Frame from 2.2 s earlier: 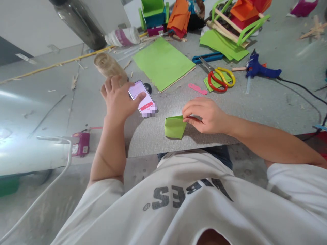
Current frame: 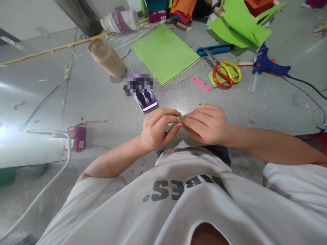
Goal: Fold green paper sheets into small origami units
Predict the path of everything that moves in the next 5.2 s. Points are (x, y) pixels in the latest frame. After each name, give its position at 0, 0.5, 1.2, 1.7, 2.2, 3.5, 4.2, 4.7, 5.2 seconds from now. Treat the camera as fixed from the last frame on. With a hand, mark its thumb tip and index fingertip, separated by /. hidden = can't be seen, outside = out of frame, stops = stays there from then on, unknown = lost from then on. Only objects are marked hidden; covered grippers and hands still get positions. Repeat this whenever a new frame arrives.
small folded green paper: (179, 120) (177, 122) (172, 138) (176, 141) (178, 136) (176, 123) (181, 149) (177, 141) (172, 118)
left hand: (181, 124)/(179, 123) (174, 125)/(173, 124) (163, 141)/(161, 137) (170, 139)/(169, 138) (171, 116)/(170, 121) (168, 102)/(167, 111) (181, 147)/(176, 144) (176, 135)/(173, 134) (161, 99)/(163, 106)
right hand: (183, 124)/(175, 124) (180, 123)/(176, 123) (165, 120)/(158, 109) (164, 116)/(157, 106) (173, 112)/(169, 106) (174, 123)/(180, 121) (163, 121)/(157, 108) (167, 119)/(165, 109) (178, 128)/(175, 117)

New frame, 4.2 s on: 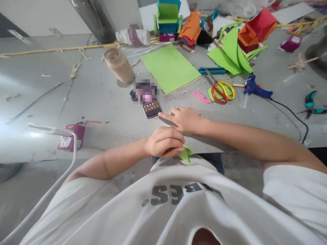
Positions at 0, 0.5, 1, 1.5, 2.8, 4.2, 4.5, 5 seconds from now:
small folded green paper: (185, 153) (182, 145) (176, 125) (174, 118) (176, 127) (179, 129) (175, 123) (172, 109)
left hand: (185, 151)/(180, 149) (182, 140)/(178, 139) (169, 107)/(168, 113) (160, 103)/(161, 109) (169, 114)/(164, 119) (179, 118)/(172, 120) (171, 110)/(165, 113) (163, 105)/(162, 100)
right hand: (165, 127)/(159, 115) (169, 125)/(167, 117) (180, 135)/(178, 124) (184, 125)/(184, 127) (180, 125)/(177, 128) (180, 125)/(178, 131) (181, 123)/(179, 128) (185, 114)/(187, 121)

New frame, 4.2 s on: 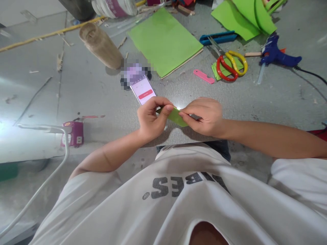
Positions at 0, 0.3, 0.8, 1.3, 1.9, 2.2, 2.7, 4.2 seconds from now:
small folded green paper: (176, 117) (172, 112) (167, 94) (161, 102) (177, 121) (177, 125) (178, 121) (185, 111)
left hand: (174, 104)/(168, 108) (163, 95)/(160, 101) (153, 90)/(155, 84) (175, 105)/(172, 108) (182, 122)/(185, 120) (186, 128)/(181, 123) (182, 129)/(173, 121) (180, 109)/(172, 110)
right hand: (177, 113)/(177, 120) (178, 110)/(177, 116) (182, 99)/(186, 108) (176, 115)/(180, 122) (195, 118)/(182, 126) (184, 127)/(181, 127) (181, 124)/(182, 123) (192, 103)/(192, 110)

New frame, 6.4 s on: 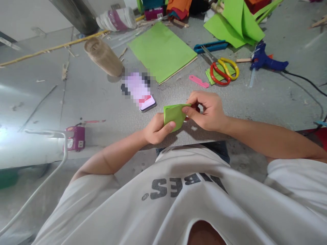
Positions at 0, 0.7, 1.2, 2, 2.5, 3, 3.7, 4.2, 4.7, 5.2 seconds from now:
small folded green paper: (175, 116) (177, 118) (179, 112) (178, 111) (178, 113) (176, 111) (176, 109) (175, 105) (177, 108) (181, 113)
left hand: (176, 124)/(178, 127) (172, 111)/(169, 111) (169, 111)/(172, 108) (169, 109)/(172, 105) (168, 110)/(166, 106) (169, 114)/(168, 108) (169, 117)/(169, 114) (169, 110)/(168, 109) (173, 117)/(170, 116) (163, 95)/(157, 98)
right hand: (176, 111)/(187, 114) (176, 113)/(179, 116) (178, 112)/(180, 113) (183, 105)/(179, 103) (183, 106)/(180, 102) (182, 108)/(181, 109) (182, 108)/(179, 110) (184, 108)/(181, 109) (176, 119)/(178, 121) (181, 125)/(184, 133)

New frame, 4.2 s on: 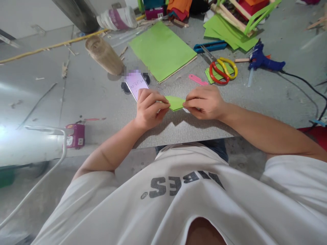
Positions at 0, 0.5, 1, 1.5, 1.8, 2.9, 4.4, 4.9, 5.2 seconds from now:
small folded green paper: (175, 103) (177, 106) (181, 110) (181, 98) (179, 100) (179, 105) (178, 111) (187, 107) (187, 105)
left hand: (169, 108)/(168, 107) (173, 115)/(170, 115) (163, 93)/(157, 96) (161, 100)/(154, 88) (149, 103)/(143, 77) (177, 102)/(169, 96) (175, 112)/(165, 104) (178, 114)/(173, 100) (179, 115)/(172, 108)
right hand: (184, 106)/(181, 107) (176, 116)/(178, 119) (181, 122)/(183, 130) (181, 110)/(180, 115) (183, 110)/(181, 110) (180, 117)/(178, 122) (178, 121)/(169, 99) (187, 106)/(181, 85) (190, 103)/(183, 86)

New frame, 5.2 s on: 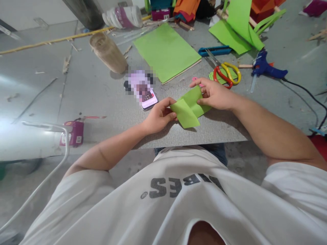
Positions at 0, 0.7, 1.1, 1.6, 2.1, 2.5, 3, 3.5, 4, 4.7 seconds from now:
small folded green paper: (190, 108) (187, 107) (186, 103) (170, 108) (175, 110) (176, 118) (181, 116) (180, 109) stops
left hand: (182, 117)/(175, 110) (171, 109)/(172, 112) (176, 110)/(165, 101) (175, 106)/(176, 98) (182, 120)/(187, 107) (191, 130)/(185, 129) (188, 125)/(181, 127) (132, 90)/(137, 83) (139, 94)/(139, 86) (150, 88)/(151, 81)
right hand: (193, 105)/(186, 89) (194, 104)/(189, 84) (188, 103)/(195, 91) (179, 123)/(182, 116) (182, 119)/(177, 116) (178, 124)/(187, 122) (178, 120)/(186, 120) (179, 114)/(189, 112) (179, 114)/(191, 113) (180, 112)/(192, 112)

